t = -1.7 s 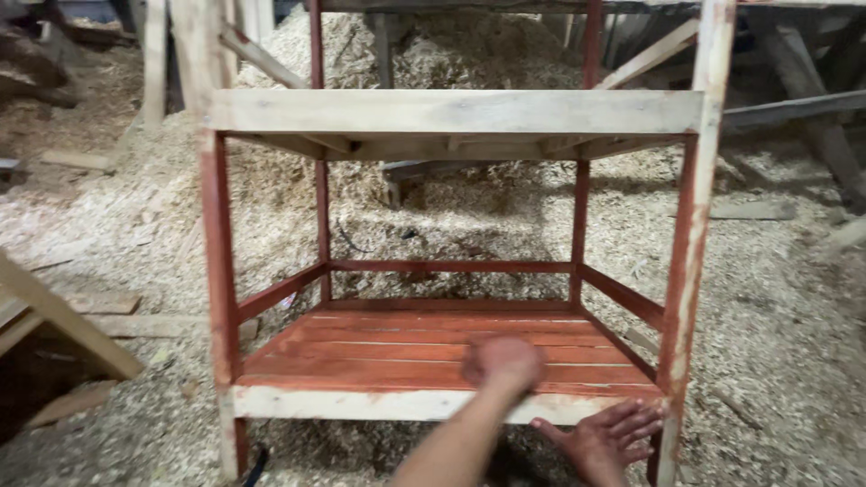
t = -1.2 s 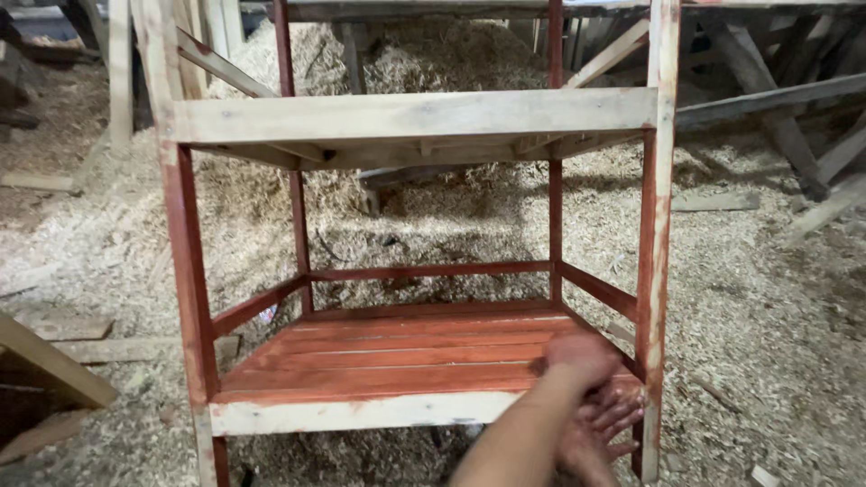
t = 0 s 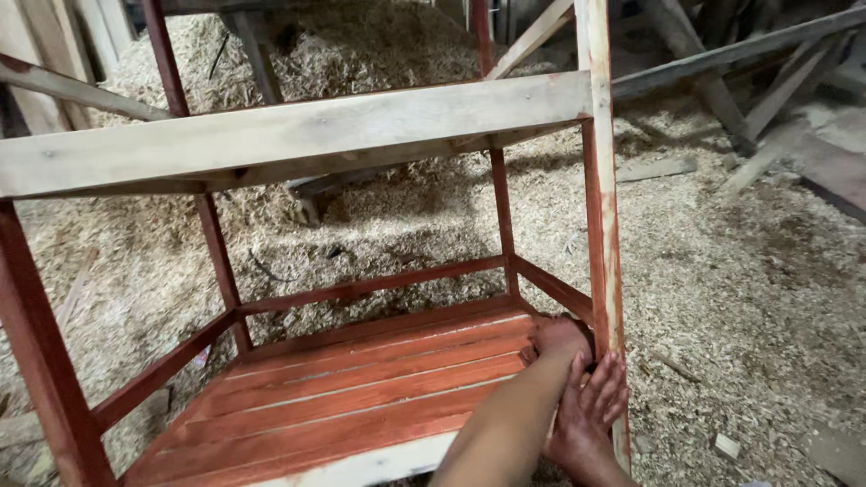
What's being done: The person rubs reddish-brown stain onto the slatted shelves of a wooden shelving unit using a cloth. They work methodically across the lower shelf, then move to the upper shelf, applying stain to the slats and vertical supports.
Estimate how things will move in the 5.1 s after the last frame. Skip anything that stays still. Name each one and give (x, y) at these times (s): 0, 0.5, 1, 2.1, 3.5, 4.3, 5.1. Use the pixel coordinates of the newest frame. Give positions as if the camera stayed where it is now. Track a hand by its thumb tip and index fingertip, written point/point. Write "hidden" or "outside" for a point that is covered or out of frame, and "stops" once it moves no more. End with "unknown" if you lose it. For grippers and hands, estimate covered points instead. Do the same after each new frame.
reddish-brown staining cloth: (548, 341) (306, 373) (325, 364) (284, 356) (436, 422) outside outside
left hand: (584, 346)/(566, 333) (339, 359)/(322, 382) (352, 358)/(336, 357) (315, 348)/(308, 348) (411, 376)/(426, 375) (573, 459)/(581, 464) outside/(226, 453)
right hand: (531, 411)/(587, 353) (522, 427)/(589, 338) (522, 443)/(586, 346) (540, 442)/(596, 355) (486, 406)/(522, 331) (660, 422)/(646, 405) (371, 442)/(368, 432)

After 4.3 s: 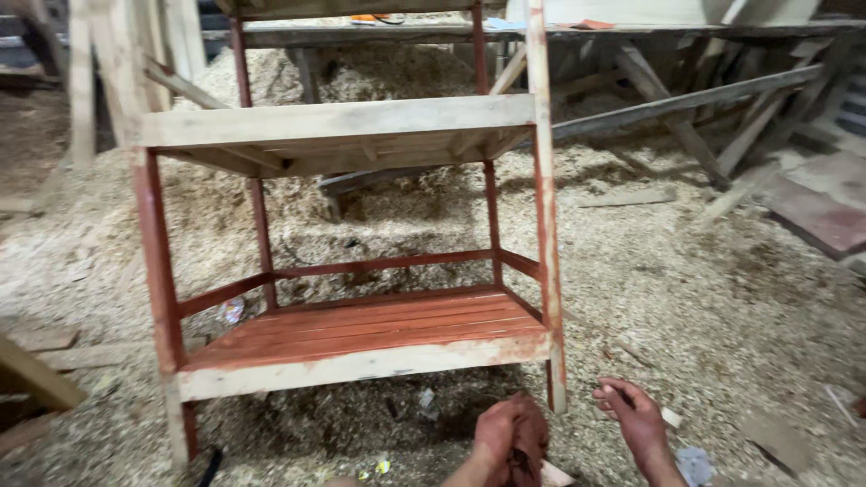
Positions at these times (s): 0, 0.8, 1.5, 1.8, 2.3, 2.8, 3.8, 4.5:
reddish-brown staining cloth: (525, 441) (261, 400) (210, 420) outside (174, 382) (265, 369) (229, 383) (262, 385)
left hand: (526, 396)/(533, 400) (218, 390)/(266, 354) (163, 414)/(187, 396) (151, 479)/(176, 458) (186, 352)/(149, 353) (305, 343)/(268, 347) (248, 354)/(223, 368) (237, 349)/(223, 358)
right hand: (601, 378)/(594, 368) (371, 368)/(368, 365) (346, 356)/(351, 383) (338, 357)/(348, 384) (399, 359)/(410, 372) (425, 365)/(475, 350) (416, 368)/(456, 368) (419, 363)/(457, 362)

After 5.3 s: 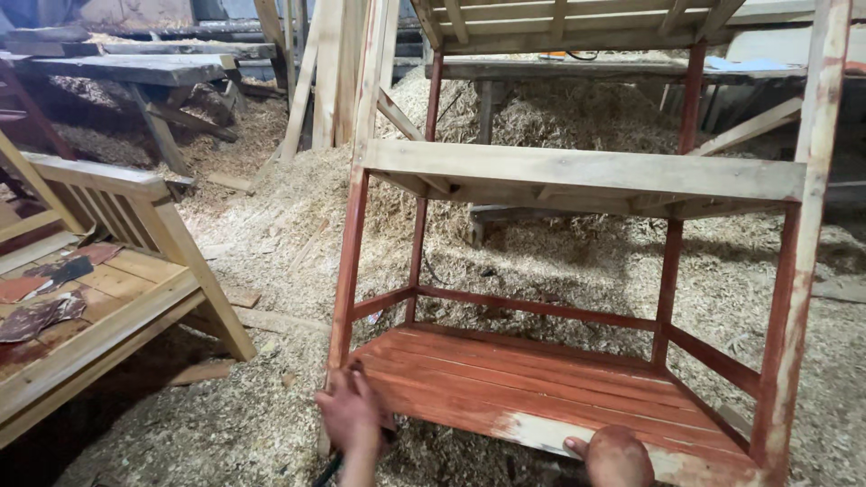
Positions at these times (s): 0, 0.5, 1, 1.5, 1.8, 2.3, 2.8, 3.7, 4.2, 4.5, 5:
reddish-brown staining cloth: (360, 395) (383, 400) (345, 392) (349, 432) (351, 399) (339, 442) (359, 394) (361, 390) (495, 407) (617, 446) (639, 450)
left hand: (356, 361)/(340, 364) (374, 364)/(358, 368) (334, 353)/(322, 355) (336, 375)/(324, 384) (343, 350)/(326, 349) (325, 380)/(310, 388) (348, 364)/(326, 357) (351, 361)/(339, 365) (530, 411)/(511, 386) (664, 471)/(662, 440) outside/(676, 485)
right hand: (554, 435)/(599, 446) (555, 433)/(601, 443) (559, 436)/(605, 445) (555, 430)/(601, 446) (552, 429)/(601, 438) (551, 429)/(598, 445) (558, 436)/(604, 448) (556, 427)/(603, 438) (578, 459)/(614, 442) (705, 485)/(713, 475) outside

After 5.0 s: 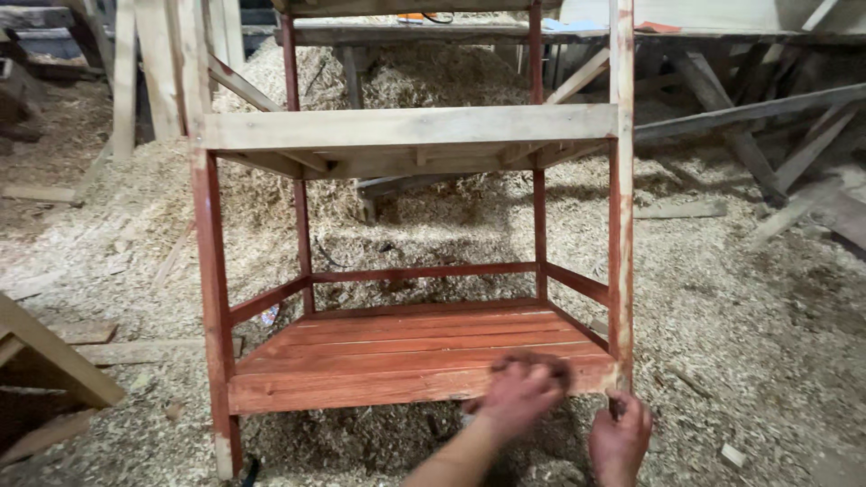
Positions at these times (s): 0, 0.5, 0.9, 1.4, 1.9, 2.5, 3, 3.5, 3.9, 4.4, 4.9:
reddish-brown staining cloth: (528, 375) (278, 388) (407, 383) (612, 380) (486, 371) (430, 396) (448, 375) (445, 396) (465, 394) (484, 390) (490, 391)
left hand: (544, 406)/(558, 394) (280, 419)/(307, 393) (407, 423)/(429, 413) (654, 408)/(656, 401) (487, 409)/(510, 400) (419, 348)/(438, 331) (422, 297)/(418, 287) (449, 275)/(437, 264) (397, 357)/(438, 379) (392, 320)/(392, 325) (405, 305)/(410, 287)
right hand: (605, 403)/(613, 386) (573, 402)/(587, 369) (629, 405)/(645, 375) (635, 426)/(639, 411) (636, 401)/(639, 393) (465, 388)/(473, 346) (487, 347)/(475, 361) (511, 382)/(458, 376) (531, 331)/(473, 337) (523, 343)/(510, 334) (543, 349)/(521, 314)

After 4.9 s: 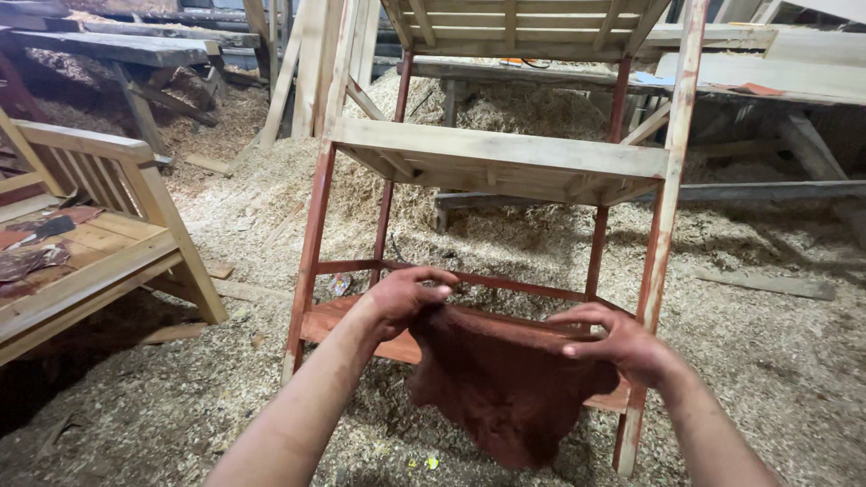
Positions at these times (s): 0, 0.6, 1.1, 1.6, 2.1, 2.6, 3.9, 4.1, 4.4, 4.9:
reddish-brown staining cloth: (506, 379) (495, 344) (507, 349) (528, 366) (522, 371) (488, 408) (519, 397) (492, 411) (474, 390) (521, 400)
left hand: (450, 289)/(458, 278) (443, 308)/(434, 291) (462, 290)/(452, 282) (515, 331)/(504, 321) (489, 327)/(492, 302) (455, 352)/(455, 340) (497, 375)/(542, 372) (482, 368)/(518, 392) (460, 366)/(511, 378) (519, 410)/(572, 379)
right hand: (560, 353)/(550, 324) (553, 322)/(550, 325) (561, 335)/(519, 336) (559, 371)/(545, 314) (562, 363)/(535, 332) (546, 389)/(534, 378) (542, 347)/(554, 327) (536, 349)/(542, 335) (523, 386)/(517, 387) (583, 368)/(528, 354)

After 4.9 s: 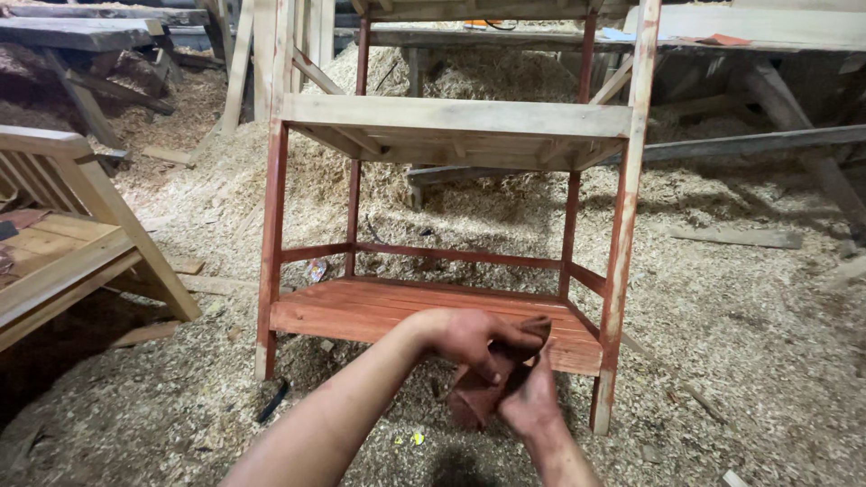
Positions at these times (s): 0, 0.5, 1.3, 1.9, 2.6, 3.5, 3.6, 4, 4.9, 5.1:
reddish-brown staining cloth: (495, 372) (462, 366) (449, 387) (261, 317) (428, 333) (397, 329) (460, 335) (584, 353) (506, 343) (593, 353)
left hand: (492, 383)/(544, 348) (446, 342)/(442, 320) (420, 348)/(470, 349) (276, 300)/(266, 311) (423, 337)/(419, 327) (417, 323)/(392, 315) (474, 341)/(456, 323) (599, 371)/(592, 342) (517, 334)/(508, 323) (613, 380)/(606, 341)
right hand: (554, 335)/(502, 326) (490, 340)/(482, 332) (452, 343)/(456, 320) (467, 358)/(487, 366) (477, 362)/(498, 374) (612, 398)/(627, 395) (609, 402)/(623, 399) (616, 412)/(633, 419) (599, 400)/(625, 412) (622, 409)/(631, 422)

